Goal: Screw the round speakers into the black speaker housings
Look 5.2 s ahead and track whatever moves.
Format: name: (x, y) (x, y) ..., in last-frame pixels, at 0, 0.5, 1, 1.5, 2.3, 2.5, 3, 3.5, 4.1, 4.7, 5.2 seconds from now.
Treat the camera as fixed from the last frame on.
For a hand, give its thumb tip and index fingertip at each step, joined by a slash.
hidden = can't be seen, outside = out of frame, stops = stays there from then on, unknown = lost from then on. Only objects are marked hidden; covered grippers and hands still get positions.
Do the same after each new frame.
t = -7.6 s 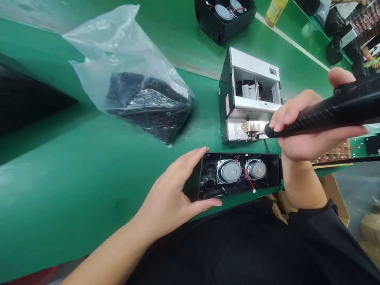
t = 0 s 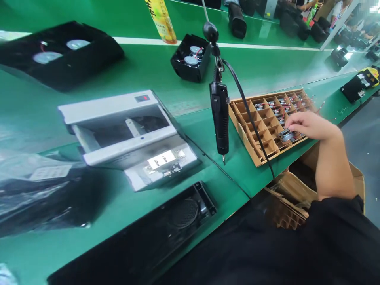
larger round speaker with red wire: hidden hidden outside (154, 245) (141, 253) (143, 252) (146, 249) (149, 246) (144, 249) hidden hidden
smaller round speaker with red wire: hidden hidden (241, 188) (195, 213) (180, 222) (181, 222) (186, 219) (188, 217) (184, 218) stops
right hand: (281, 130)/(285, 132) (260, 122)/(266, 116) (247, 189)/(240, 174) (203, 217)/(192, 215) (188, 224)/(174, 218) (187, 225)/(174, 218) (192, 222)/(183, 218) (193, 218)/(187, 216) (189, 217)/(188, 216) (200, 178)/(189, 163) (224, 123)/(212, 119)

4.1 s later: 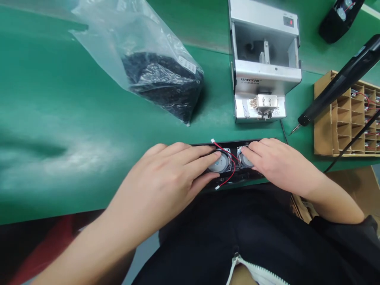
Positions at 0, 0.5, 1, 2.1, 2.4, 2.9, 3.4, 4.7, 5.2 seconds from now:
black electric screwdriver: (338, 83) (338, 83) (347, 83) (378, 60) (367, 11) (356, 20) (376, 83) (365, 124) (358, 119)
left hand: (211, 164)/(219, 158) (244, 164)/(248, 157) (245, 161)/(247, 152) (244, 160)/(247, 155) (246, 160)/(247, 159) (247, 161)/(248, 157) (251, 153)/(254, 130) (253, 155)/(255, 161) (255, 160)/(251, 145)
right hand: (253, 158)/(246, 157) (299, 133)/(303, 114) (350, 92)/(324, 83) unknown

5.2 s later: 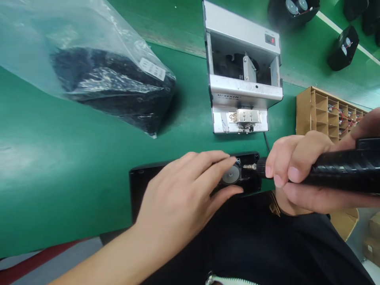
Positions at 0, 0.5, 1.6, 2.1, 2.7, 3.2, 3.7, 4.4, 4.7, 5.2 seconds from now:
black electric screwdriver: (332, 169) (296, 147) hidden (338, 144) hidden (313, 207) (300, 195) (297, 193) (295, 192) (304, 252)
left hand: (236, 180)/(232, 162) (225, 179)/(229, 168) (228, 176)/(229, 174) (228, 177)/(229, 173) (228, 176)/(232, 168) (226, 178)/(230, 176) (227, 178)/(231, 176) (225, 175)/(227, 178) (226, 176)/(227, 178) (221, 176)/(230, 177)

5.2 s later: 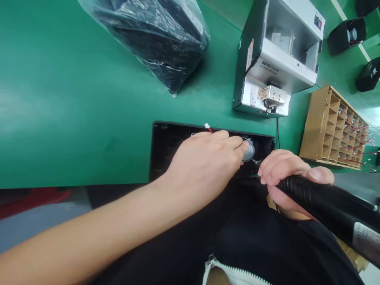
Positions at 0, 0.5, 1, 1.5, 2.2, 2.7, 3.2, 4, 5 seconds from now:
black electric screwdriver: (330, 207) (355, 172) outside (372, 53) (343, 150) (331, 175) hidden (279, 116) (334, 105)
left hand: (231, 152)/(238, 155) (232, 153)/(240, 152) (230, 157)/(229, 153) (230, 157)/(230, 153) (231, 167)/(234, 153) (225, 166)/(219, 182) (219, 154)/(220, 141) (208, 148)/(204, 158) (211, 150)/(204, 157)
right hand: (281, 201)/(304, 190) (310, 182)/(303, 139) outside outside unknown

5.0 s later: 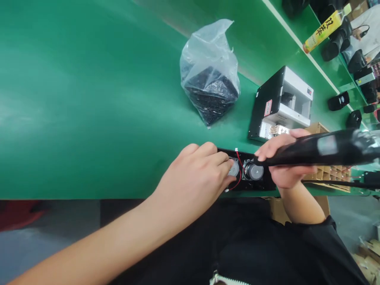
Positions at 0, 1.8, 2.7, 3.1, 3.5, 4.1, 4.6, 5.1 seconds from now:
black electric screwdriver: (321, 149) (336, 200) (337, 194) (336, 201) (335, 208) (337, 223) (308, 212) (297, 205)
left hand: (231, 170)/(225, 176) (251, 194)/(253, 203) (238, 203)/(244, 214) (237, 196)/(242, 205) (238, 198)/(243, 206) (240, 199)/(245, 192) (218, 188)/(235, 169) (223, 188)/(235, 168)
right hand: (321, 178)/(290, 137) outside outside/(365, 169) outside outside outside (303, 209)/(310, 203) (294, 216)/(311, 199)

